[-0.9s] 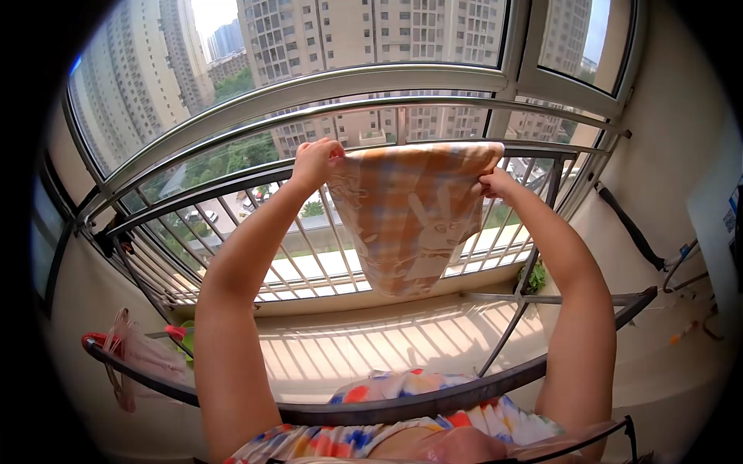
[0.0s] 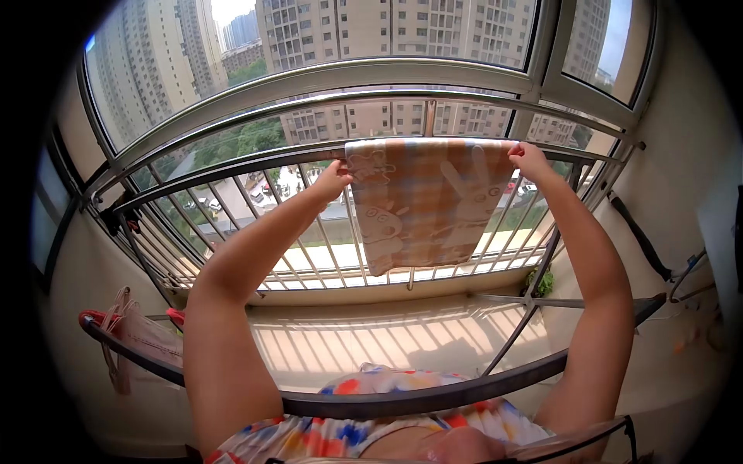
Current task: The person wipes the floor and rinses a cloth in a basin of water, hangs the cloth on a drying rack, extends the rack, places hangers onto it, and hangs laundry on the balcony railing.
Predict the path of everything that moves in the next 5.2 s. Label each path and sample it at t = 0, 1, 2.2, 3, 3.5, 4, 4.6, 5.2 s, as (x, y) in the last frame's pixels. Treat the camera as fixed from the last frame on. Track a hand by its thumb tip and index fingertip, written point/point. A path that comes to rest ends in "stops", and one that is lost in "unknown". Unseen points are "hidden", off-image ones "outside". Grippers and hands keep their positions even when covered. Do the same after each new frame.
orange and white cartoon-print towel: (425, 203) (429, 209) (433, 209) (435, 208) (428, 205) (448, 198) (462, 201) (468, 204)
left hand: (351, 177)/(352, 164) (382, 168)/(381, 165) (450, 173)/(450, 161) (448, 166)/(443, 162) (291, 105)/(295, 109) (314, 148)/(305, 144) (402, 159)/(403, 144) (400, 142)/(401, 137)
right hand: (510, 158)/(510, 157) (421, 162)/(418, 163) (493, 152)/(490, 152) (477, 140)/(475, 140) (569, 131)/(569, 131) (595, 156)/(596, 147) (566, 166)/(574, 170) (575, 172)/(573, 179)

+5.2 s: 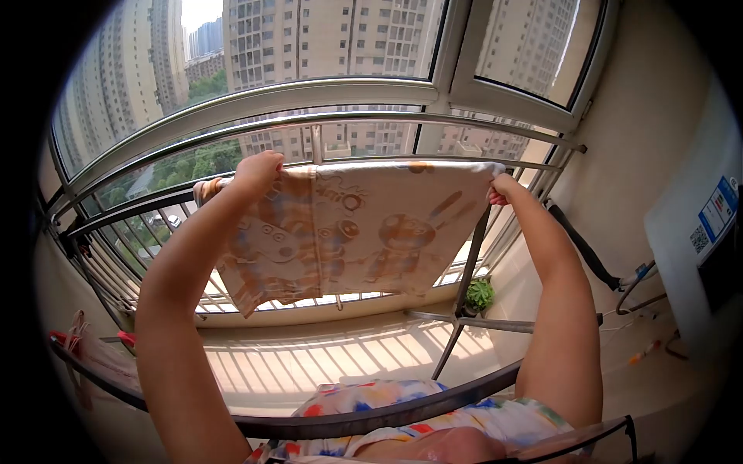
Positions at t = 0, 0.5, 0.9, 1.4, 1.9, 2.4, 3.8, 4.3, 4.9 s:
orange and white cartoon-print towel: (354, 230) (392, 212) (373, 224) (373, 224) (363, 227) (278, 244) (287, 235) (332, 229) (278, 290)
left hand: (274, 174)/(276, 169) (326, 150)/(325, 147) (339, 172)/(351, 160) (349, 174)/(357, 170) (235, 166)/(236, 164) (146, 194)/(149, 192) (172, 195)/(172, 193) (239, 184)/(240, 174) (330, 278)/(347, 252)
right hand: (490, 184)/(489, 192) (515, 147)/(521, 141) (465, 170)/(462, 162) (396, 182)/(387, 172) (407, 188)/(391, 170) (344, 177)/(339, 176) (395, 166)/(394, 162) (470, 174)/(470, 166) (399, 222)/(420, 206)

